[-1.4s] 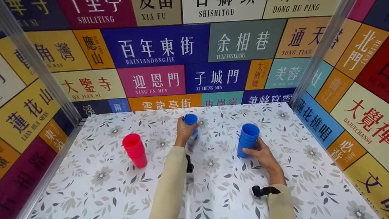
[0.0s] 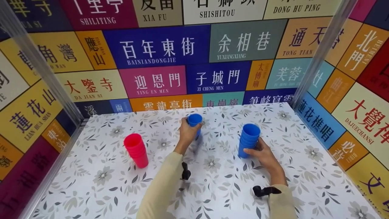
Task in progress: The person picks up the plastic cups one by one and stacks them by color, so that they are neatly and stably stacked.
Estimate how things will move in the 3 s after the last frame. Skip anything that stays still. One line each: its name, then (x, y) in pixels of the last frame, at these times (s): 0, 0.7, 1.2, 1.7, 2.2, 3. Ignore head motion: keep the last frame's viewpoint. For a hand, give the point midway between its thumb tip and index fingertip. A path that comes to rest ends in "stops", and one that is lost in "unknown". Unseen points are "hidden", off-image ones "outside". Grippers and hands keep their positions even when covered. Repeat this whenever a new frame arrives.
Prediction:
blue plastic cup: (195, 123) (215, 117) (230, 112) (243, 105) (254, 114) (252, 126)
left hand: (199, 117) (219, 110) (234, 105) (248, 100) (259, 108) (256, 120)

